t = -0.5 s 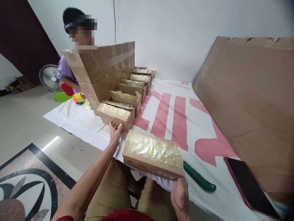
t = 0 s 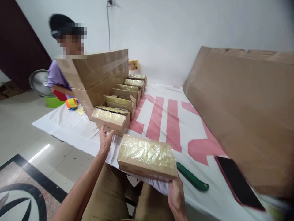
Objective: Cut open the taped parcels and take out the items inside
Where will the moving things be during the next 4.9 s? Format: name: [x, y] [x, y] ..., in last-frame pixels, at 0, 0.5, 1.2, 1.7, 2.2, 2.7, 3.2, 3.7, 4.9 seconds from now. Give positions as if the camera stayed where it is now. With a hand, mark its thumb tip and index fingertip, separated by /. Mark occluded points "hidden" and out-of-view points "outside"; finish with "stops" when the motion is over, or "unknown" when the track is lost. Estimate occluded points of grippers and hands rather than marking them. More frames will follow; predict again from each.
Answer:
cardboard box with shiny yellow tape: [147, 158] [144, 159] [148, 160] [145, 160] [141, 162] [141, 164] [142, 162] [146, 162] [150, 164]
green utility knife: [190, 176] [190, 176] [185, 171] [182, 161] [148, 152] [143, 151] [158, 153] [176, 160] hidden
right hand: [172, 169]/[165, 163] [175, 176]/[165, 164] [185, 174]/[184, 168] [182, 168]/[180, 157] [147, 154]/[144, 148] [144, 153]/[141, 147] [159, 155]/[164, 158] [184, 161]/[190, 168] unknown

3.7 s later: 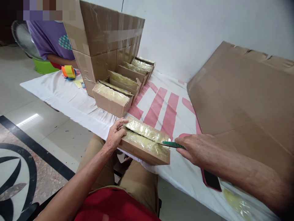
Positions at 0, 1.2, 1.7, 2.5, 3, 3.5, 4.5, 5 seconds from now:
cardboard box with shiny yellow tape: [144, 142] [147, 145] [147, 145] [147, 143] [147, 144] [148, 145] [149, 147] [147, 148]
green utility knife: [173, 145] hidden hidden hidden [181, 152] [194, 155] [181, 165] [181, 165]
left hand: [125, 133]/[127, 122] [127, 133]/[129, 124] [126, 133]/[130, 124] [127, 134]/[130, 123] [127, 133]/[130, 124] [126, 133]/[130, 124] [126, 140]/[120, 141] [118, 144]/[121, 147]

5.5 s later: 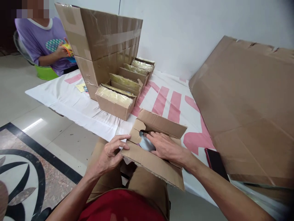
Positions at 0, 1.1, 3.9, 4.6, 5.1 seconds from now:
cardboard box with shiny yellow tape: [155, 150] [154, 148] [166, 117] stops
pink pack of wet wipes: [147, 144] [143, 140] [128, 145] [110, 117] [110, 117]
left hand: [125, 148]/[128, 150] [126, 149]/[132, 144] [117, 151]/[110, 122] [102, 119]/[100, 111] [112, 125]/[101, 115]

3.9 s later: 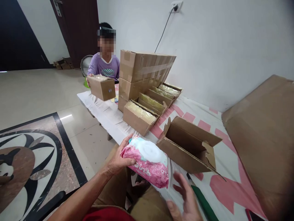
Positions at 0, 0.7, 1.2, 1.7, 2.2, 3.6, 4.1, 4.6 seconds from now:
pink pack of wet wipes: [146, 161] [130, 129] [130, 129] [133, 127] [140, 121] [146, 118] stops
left hand: [135, 162]/[132, 133] [123, 129]/[123, 121] [130, 137]/[123, 125] [133, 135]/[126, 124] [140, 128]/[134, 118] [153, 144]/[154, 138] [167, 144]/[170, 129] [171, 146]/[172, 138]

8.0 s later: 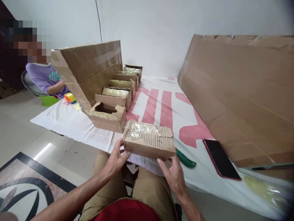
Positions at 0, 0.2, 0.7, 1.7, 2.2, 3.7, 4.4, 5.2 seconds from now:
green utility knife: [184, 158] [184, 158] [184, 158] [184, 158] [194, 156] [147, 132] [155, 135] [172, 138]
left hand: [129, 152]/[126, 138] [127, 146]/[121, 134] [127, 142]/[124, 136] [128, 136]/[129, 129] [129, 134]/[131, 127] [129, 135]/[131, 126] stops
right hand: [161, 160]/[165, 150] [172, 158]/[174, 146] [172, 152]/[174, 149] [180, 156]/[179, 150] [199, 161]/[194, 156] [151, 133]/[153, 136] [161, 136]/[162, 139] [172, 137]/[171, 140]

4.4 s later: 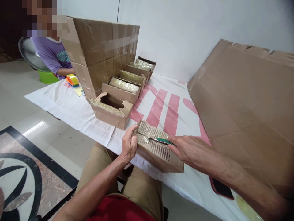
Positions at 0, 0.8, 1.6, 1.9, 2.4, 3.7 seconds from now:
green utility knife: [163, 141] [180, 148] [194, 174] stops
left hand: [134, 136]/[138, 126] [134, 136]/[138, 126] [138, 137]/[133, 125] [138, 137]/[132, 125] [136, 139]/[131, 126] [152, 119]/[152, 117]
right hand: [169, 144]/[169, 147] [182, 148]/[177, 149] [191, 155]/[186, 142] [186, 152]/[173, 141] [180, 140]/[179, 145] [160, 125]/[157, 119]

